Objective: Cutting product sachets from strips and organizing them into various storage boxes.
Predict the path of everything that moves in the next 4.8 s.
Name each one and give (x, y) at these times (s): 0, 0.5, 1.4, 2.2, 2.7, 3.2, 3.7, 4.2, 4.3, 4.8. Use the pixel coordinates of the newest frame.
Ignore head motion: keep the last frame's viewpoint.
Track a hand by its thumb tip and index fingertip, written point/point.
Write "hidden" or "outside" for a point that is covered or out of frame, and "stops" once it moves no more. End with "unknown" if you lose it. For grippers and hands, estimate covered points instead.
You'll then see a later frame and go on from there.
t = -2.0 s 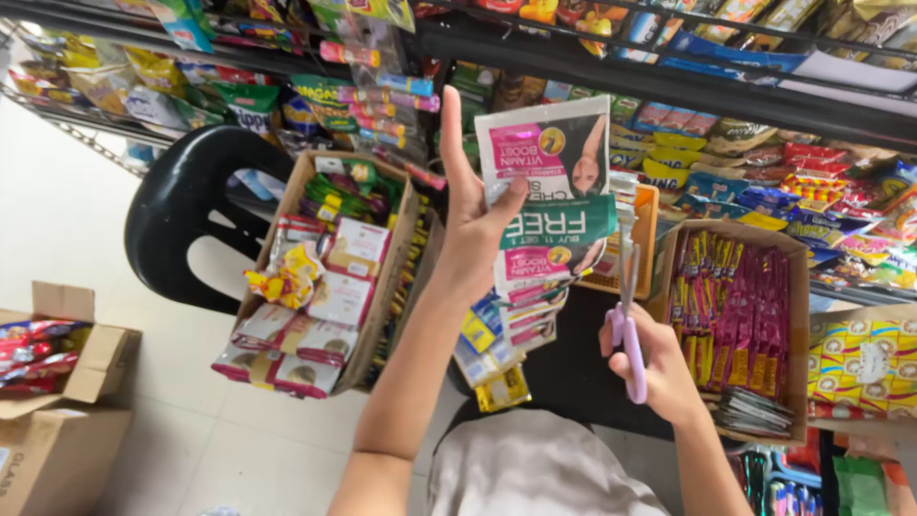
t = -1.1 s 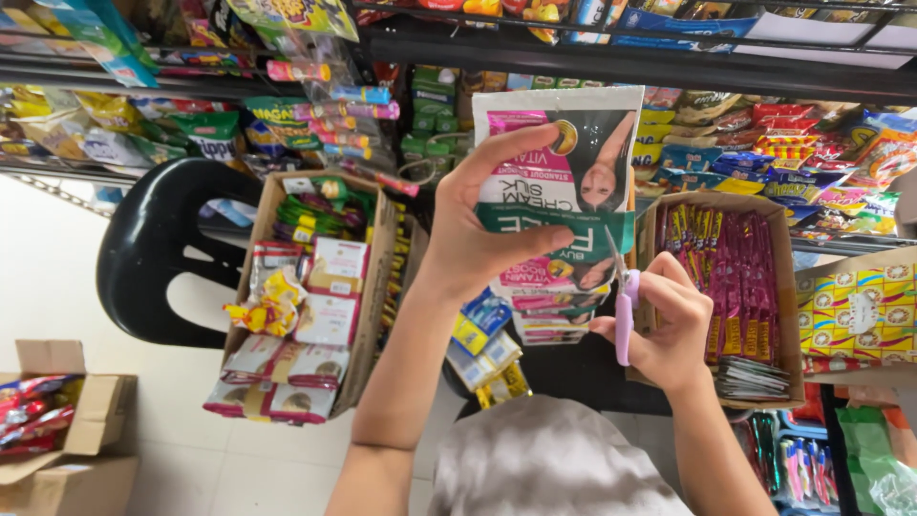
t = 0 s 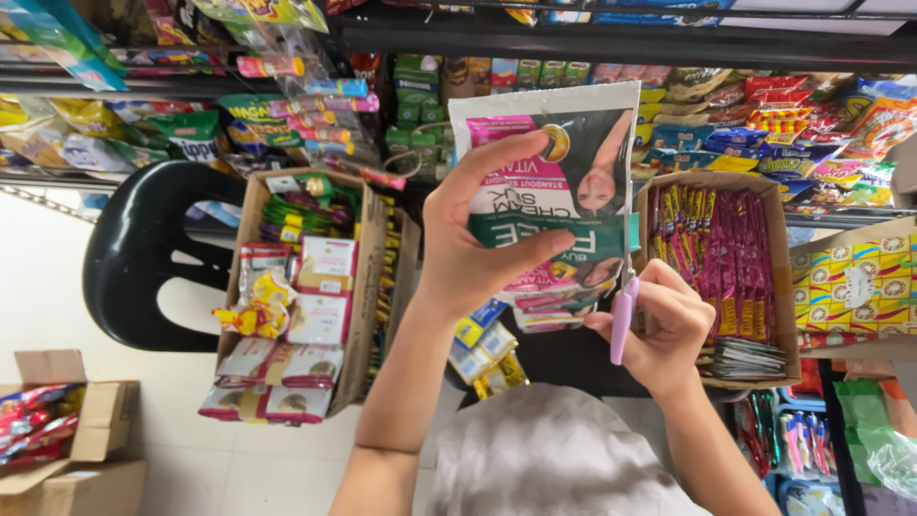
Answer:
purple-handled scissors: (628, 290) (634, 290) (621, 280) (639, 252) (659, 237) (649, 255) (633, 267) (669, 252) (677, 253) (697, 247)
strip of pink Cream Silk sachets: (552, 212) (559, 220) (565, 255) (557, 231) (554, 250) (554, 269) (546, 293) (571, 265) (574, 266) (590, 255)
left hand: (568, 243)/(537, 153) (574, 252)/(549, 165) (550, 246)/(576, 225) (567, 244)/(567, 244) (550, 264)/(552, 262) (314, 289)/(314, 286) (257, 326)/(252, 317) (275, 315)/(259, 315) (276, 319)/(266, 321) (274, 332)/(273, 330)
right hand: (584, 314)/(617, 302) (587, 314)/(621, 305) (608, 306)/(637, 291) (623, 279)/(654, 251) (582, 264)/(606, 244) (586, 275)/(599, 260) (576, 300)/(590, 287) (599, 281)/(622, 267) (602, 283)/(626, 269) (617, 275)/(642, 262)

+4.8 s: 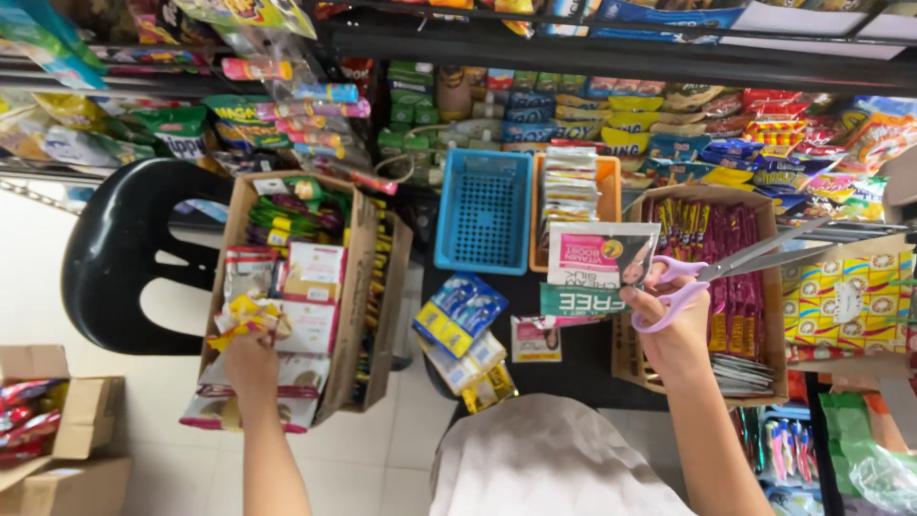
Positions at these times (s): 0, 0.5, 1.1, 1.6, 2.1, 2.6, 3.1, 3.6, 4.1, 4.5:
purple-handled scissors: (706, 272) (714, 267) (787, 268) (817, 271) (669, 352) (671, 349) (670, 337) (674, 327) (650, 316) (645, 319)
strip of pink Cream Silk sachets: (595, 275) (598, 269) (619, 286) (631, 272) (612, 252) (600, 259) (597, 256) (547, 241) (556, 339) (556, 339)
left hand: (268, 339)/(267, 337) (418, 287)/(430, 282) (613, 314)/(649, 255) (660, 279)/(648, 266) (636, 262)/(631, 247) (634, 277)/(629, 263) (631, 277)/(624, 262) (571, 247)/(552, 230) (547, 260)/(502, 227) (600, 293)/(591, 290)
right hand: (622, 297)/(649, 285) (625, 294)/(654, 281) (673, 278)/(701, 265) (734, 289)/(745, 259) (632, 404)/(656, 365) (620, 380)/(657, 356) (623, 365)/(644, 354) (632, 345)/(672, 348) (629, 337)/(667, 346) (634, 341)/(662, 333)

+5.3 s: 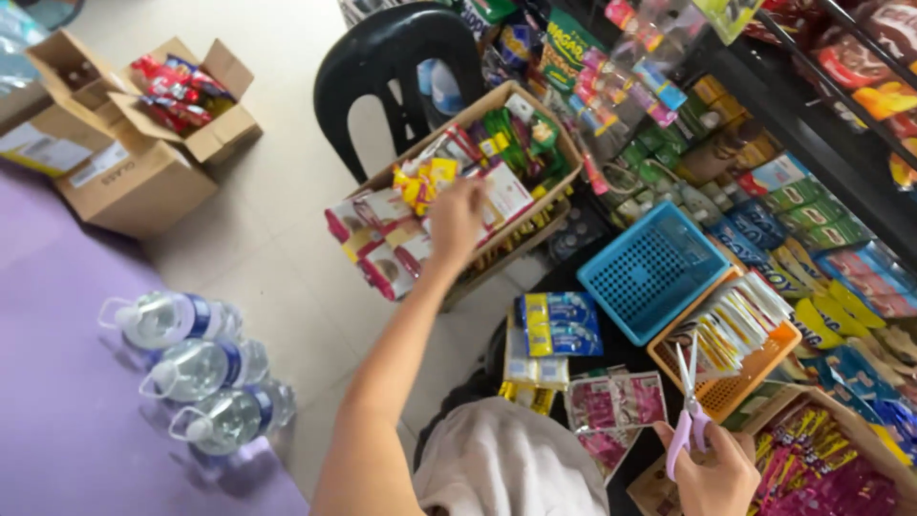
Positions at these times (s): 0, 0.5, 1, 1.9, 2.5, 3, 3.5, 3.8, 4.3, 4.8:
purple-handled scissors: (691, 404) (696, 400) (746, 412) (814, 510) outside outside outside outside outside outside
strip of pink Cream Silk sachets: (613, 409) (613, 409) (613, 409) (655, 414) (789, 375) (854, 373) (889, 440) (890, 447) (889, 451) (878, 453)
left hand: (483, 192)/(484, 187) (422, 197)/(424, 196) (496, 202)/(504, 196) (667, 409)/(685, 389) (825, 393)/(855, 347) (909, 427)/outside outside outside outside outside
right hand: (664, 425)/(699, 426) (672, 416)/(703, 418) (707, 425)/(713, 425) (747, 486)/(799, 472) (858, 511)/(844, 473) outside outside outside outside outside

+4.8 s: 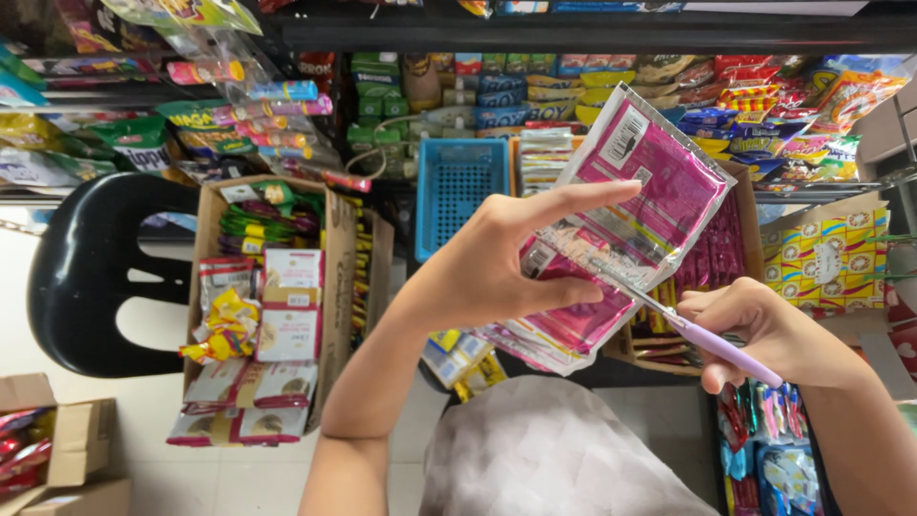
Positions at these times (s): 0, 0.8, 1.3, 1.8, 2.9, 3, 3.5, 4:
purple-handled scissors: (676, 321) (661, 326) (661, 328) (675, 341) (662, 310) (718, 278) (667, 202) (553, 201)
strip of pink Cream Silk sachets: (613, 241) (618, 262) (615, 271) (601, 311) (582, 339) (559, 310) (544, 303) (474, 325)
pink sachet with green FREE band: hidden hidden hidden hidden (644, 282) (609, 250) (593, 231) (549, 220)
left hand: (597, 303)/(626, 189) (606, 316)/(649, 222) (612, 324)/(655, 232) (626, 331)/(647, 266) (609, 294)/(629, 265) (580, 235)/(595, 242) (545, 249)/(548, 218) (451, 308)/(467, 312)
right hand: (706, 392)/(725, 367) (690, 391)/(704, 368) (673, 384)/(700, 370) (688, 384)/(667, 334) (680, 373)/(673, 340) (721, 347)/(692, 324) (634, 216)/(639, 207) (554, 206)/(570, 206)

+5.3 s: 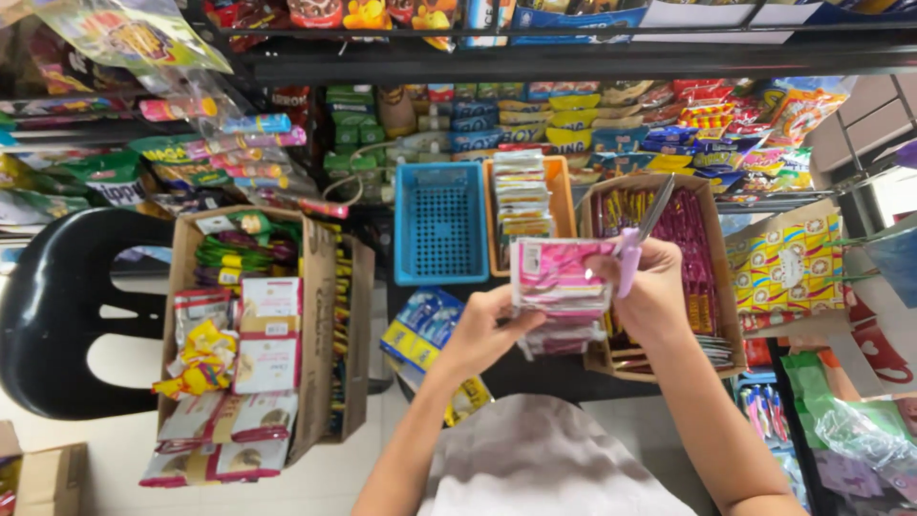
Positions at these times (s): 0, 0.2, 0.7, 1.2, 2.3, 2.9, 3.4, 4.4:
purple-handled scissors: (633, 244) (681, 209) (647, 314) (654, 338) (637, 341) (634, 352) (629, 359) (640, 364)
strip of pink Cream Silk sachets: (562, 290) (560, 260) (517, 249) (553, 266) (551, 286) (566, 299) (574, 312) (581, 345)
left hand: (545, 317)/(546, 288) (547, 288)/(557, 263) (500, 236)/(513, 201) (549, 324)/(563, 230) (532, 340)/(566, 258) (548, 350)/(581, 277) (559, 364)/(600, 282) (587, 358)/(611, 302)
right hand: (595, 266)/(604, 261) (647, 240)/(613, 238) (686, 370)/(644, 356) (708, 406)/(673, 380) (678, 404)/(700, 380) (671, 408)/(681, 393) (677, 413)/(669, 401) (672, 415)/(674, 400)

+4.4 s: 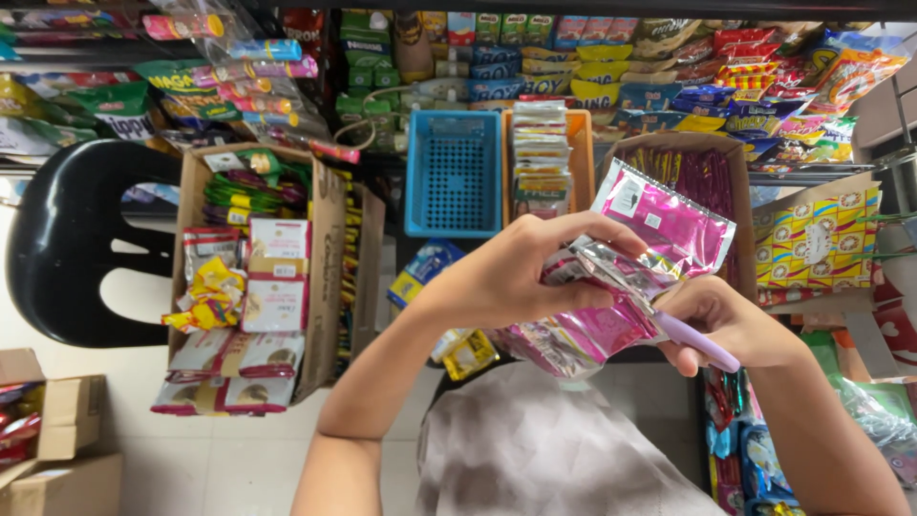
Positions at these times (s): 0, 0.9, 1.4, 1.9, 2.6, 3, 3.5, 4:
purple-handled scissors: (661, 320) (715, 260) (694, 164) (598, 147) (562, 177) (577, 214) (690, 145) (609, 258)
strip of pink Cream Silk sachets: (609, 294) (548, 295) (537, 279) (491, 266) (461, 286) (503, 265) (559, 221) (490, 153)
pink sachet with yellow 30% MORE band: hidden (608, 212) (591, 185) (559, 180) (538, 202) (543, 195) hidden hidden
left hand: (614, 307)/(645, 249) (567, 231)/(590, 201) (549, 195)/(555, 211) (473, 213)/(470, 193) (427, 247)/(434, 237) (484, 227)/(487, 218) (554, 248)/(555, 238) (497, 175)/(500, 173)
right hand: (692, 370)/(691, 357) (720, 339)/(692, 319) (609, 197)/(628, 182) (598, 157)/(602, 154) (569, 191)/(570, 181) (564, 258)/(565, 242) (613, 201)/(627, 190) (584, 331)/(602, 282)

